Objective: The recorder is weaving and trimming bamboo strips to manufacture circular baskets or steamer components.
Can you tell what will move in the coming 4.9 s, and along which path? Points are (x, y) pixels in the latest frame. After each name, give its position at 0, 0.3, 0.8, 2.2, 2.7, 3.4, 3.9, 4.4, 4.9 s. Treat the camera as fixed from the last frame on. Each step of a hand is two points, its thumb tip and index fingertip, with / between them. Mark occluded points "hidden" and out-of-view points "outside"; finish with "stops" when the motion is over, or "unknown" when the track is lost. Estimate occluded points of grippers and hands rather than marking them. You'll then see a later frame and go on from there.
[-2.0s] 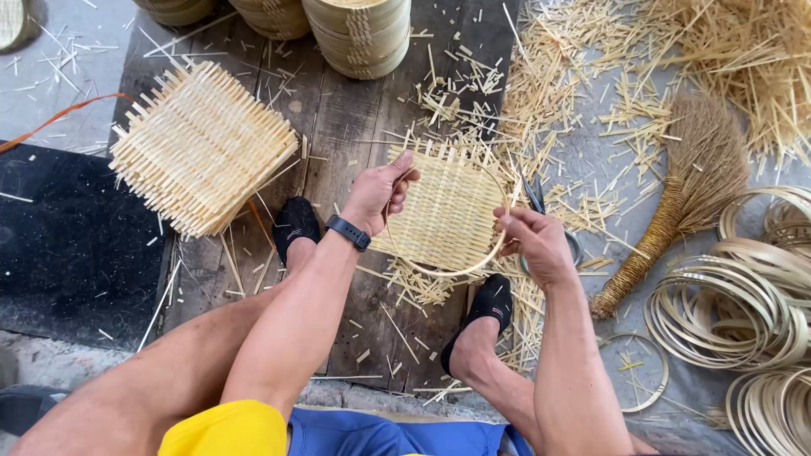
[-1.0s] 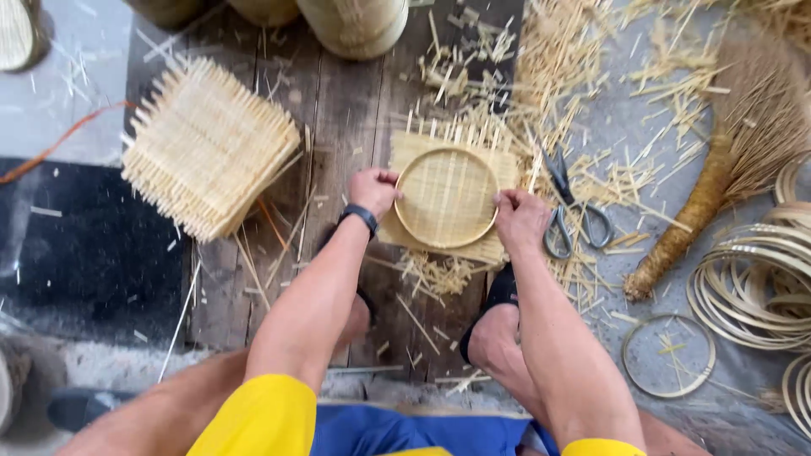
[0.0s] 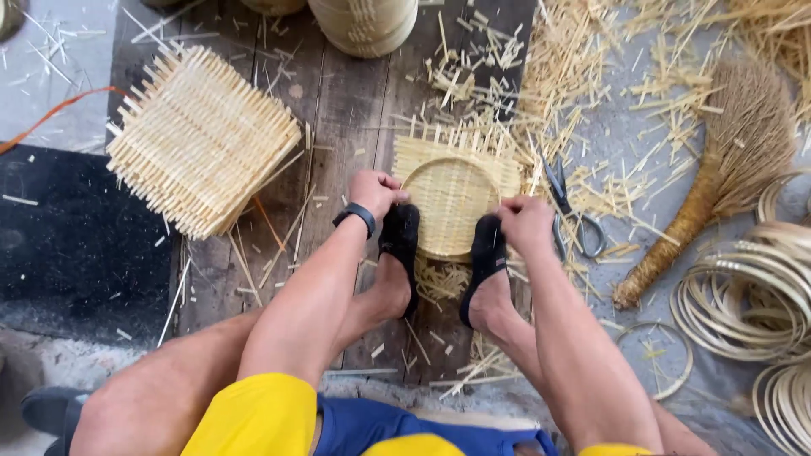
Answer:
round dark wooden mold: hidden hidden hidden (436, 190) (450, 197) (451, 204) (448, 205) stops
large metal scissors: (566, 213) (566, 213) (566, 213) (542, 210) (594, 214) (508, 218) (524, 216) (505, 214) (501, 214)
left hand: (406, 191)/(399, 186) (446, 163)/(451, 153) (444, 157)/(449, 154) (430, 232)/(441, 220) (456, 227)/(473, 176) (465, 233)/(463, 181) (462, 235)/(452, 173) (472, 226)/(446, 169) (467, 230)/(446, 171)
right hand: (494, 209)/(506, 202) (409, 250)/(416, 200) (429, 234)/(430, 196) (540, 243)/(569, 223) (562, 224)/(565, 237) (526, 227)/(538, 222) (528, 222)/(547, 223) (517, 226)/(535, 217) (516, 224)/(532, 214)

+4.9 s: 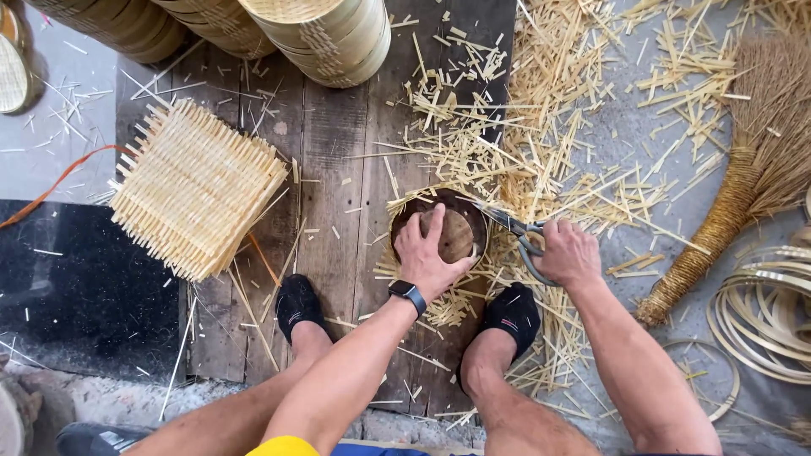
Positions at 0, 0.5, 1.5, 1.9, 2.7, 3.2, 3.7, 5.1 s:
large metal scissors: (520, 229) (513, 227) (515, 224) (515, 220) (530, 225) (527, 221) (567, 209) (587, 210)
left hand: (468, 261)/(438, 201) (448, 278)/(467, 218) (436, 289)/(473, 231) (466, 260)/(447, 201) (466, 257)/(453, 194) (442, 267)/(473, 216) (438, 272)/(476, 227) (470, 197)/(461, 198)
right hand: (531, 245)/(550, 232) (519, 246)/(546, 224) (523, 241)/(544, 225) (512, 241)/(544, 219) (538, 242)/(558, 228) (528, 246)/(553, 223) (551, 228)/(582, 232) (494, 241)/(492, 248)

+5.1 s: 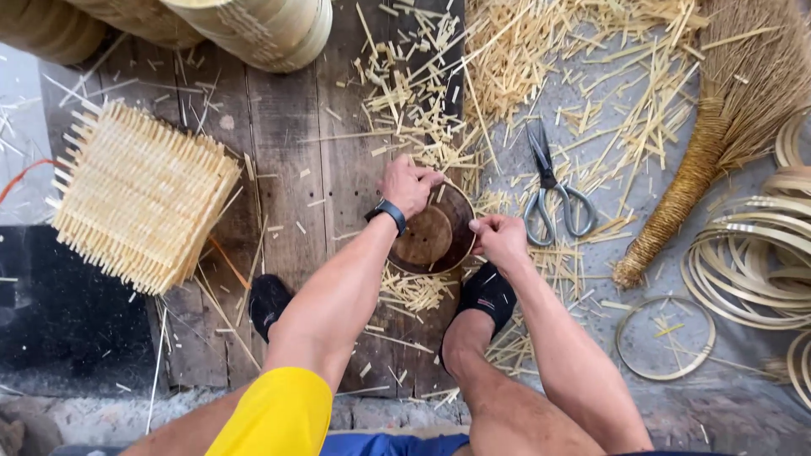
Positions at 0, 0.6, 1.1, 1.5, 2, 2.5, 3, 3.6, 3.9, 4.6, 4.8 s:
woven bamboo mat: hidden hidden hidden hidden hidden (379, 206) (394, 110) outside outside outside outside
thin bamboo hoop: (427, 227) (430, 219) (429, 206) (426, 218) (428, 204) (379, 206) (394, 110) outside outside outside outside
round dark wooden mold: (427, 229) (427, 225) (424, 211) (425, 227) (431, 216) (492, 256) (413, 244) (384, 234) stops
woven bamboo mat: (144, 195) (144, 195) (144, 195) (144, 195) (144, 195) (144, 195) (144, 195) (144, 195) (144, 195) (129, 195) (128, 191)
left hand: (442, 180)/(434, 181) (393, 200)/(392, 197) (402, 235)/(407, 233) (391, 228)/(393, 214) (396, 202)/(402, 189) (393, 196)/(364, 172) (374, 182)/(392, 169) outside (224, 14)/outside (186, 230)/(151, 212) (189, 238)/(155, 210)
right hand: (472, 223)/(470, 230) (473, 230)/(470, 235) (459, 234)/(454, 230) (446, 247)/(493, 193) (424, 227)/(459, 203) (535, 249)/(510, 240) (453, 251)/(450, 242) (488, 248)/(472, 253) (486, 247)/(470, 250) (454, 238)/(441, 246) (452, 240)/(440, 248)

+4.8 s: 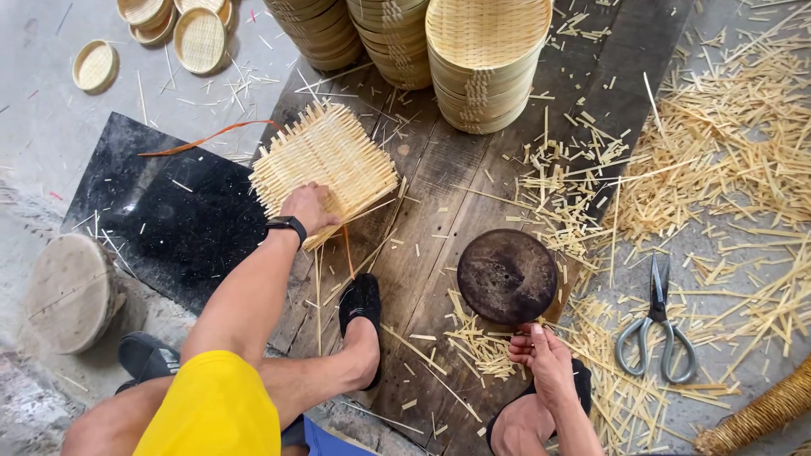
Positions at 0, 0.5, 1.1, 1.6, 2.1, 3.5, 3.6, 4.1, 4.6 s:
woven bamboo mat: (323, 171) (445, 187) (522, 287) (507, 264) (534, 281) stops
thin bamboo hoop: outside outside outside outside outside (563, 303) (565, 296) (549, 303) (544, 317)
left hand: (337, 222)/(325, 191) (432, 237)/(450, 218) (480, 274)/(465, 254) (469, 252)/(457, 228) (511, 219)/(508, 212) (499, 218)/(525, 243) (488, 212)/(508, 231) (492, 223)/(487, 246) (505, 234)/(495, 259)
right hand: (538, 326)/(520, 329) (592, 323)/(570, 316) (556, 323)/(565, 317) (708, 407)/(722, 413) outside (667, 266)/(655, 263) (695, 290)/(638, 302) (677, 299)/(638, 328) (650, 292)/(627, 322)

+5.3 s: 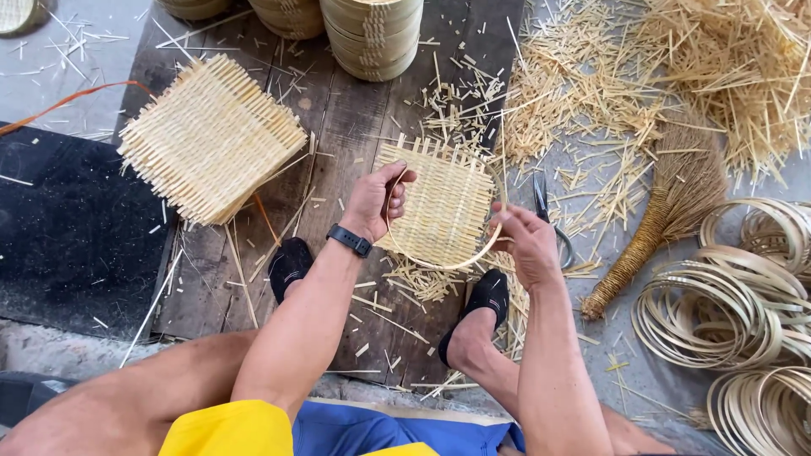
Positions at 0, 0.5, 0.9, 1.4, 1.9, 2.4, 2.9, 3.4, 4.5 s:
woven bamboo mat: (435, 203) (435, 203) (435, 203) (435, 203) (435, 203) (445, 199) (451, 202) (437, 218) (435, 218)
left hand: (400, 164)/(407, 181) (391, 205)/(396, 196) (393, 205)/(393, 194) (395, 209)/(392, 197) (394, 210)/(395, 198) (439, 182)/(443, 172) (437, 178)/(438, 175) (439, 178)/(442, 177) (439, 189)/(418, 192)
right hand: (513, 209)/(496, 208) (476, 230)/(484, 224) (477, 230)/(485, 225) (478, 228)/(486, 224) (482, 230)/(490, 225) (395, 257)/(411, 209) (399, 259)/(411, 218) (450, 187)/(450, 179) (530, 186)/(506, 193)

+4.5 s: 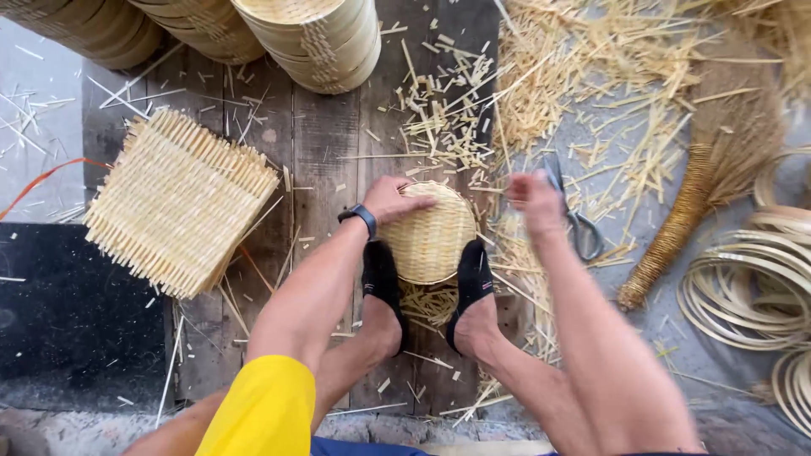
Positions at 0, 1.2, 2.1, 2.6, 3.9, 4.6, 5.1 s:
round dark wooden mold: hidden (430, 217) (425, 230) (435, 235) stops
large metal scissors: (569, 213) (547, 239) (505, 256) (507, 236) (509, 237) (502, 227) (493, 226)
left hand: (431, 194)/(410, 199) (453, 244)/(446, 193) (451, 263)/(431, 207) (450, 270)/(443, 208) (448, 259)/(441, 200) (453, 260)/(446, 202) (448, 265)/(453, 206)
right hand: (537, 170)/(512, 179) (521, 281)/(526, 272) (496, 276)/(523, 264) (509, 251)/(530, 244) (523, 252)/(534, 250) (502, 248)/(525, 232) (496, 248)/(525, 229)

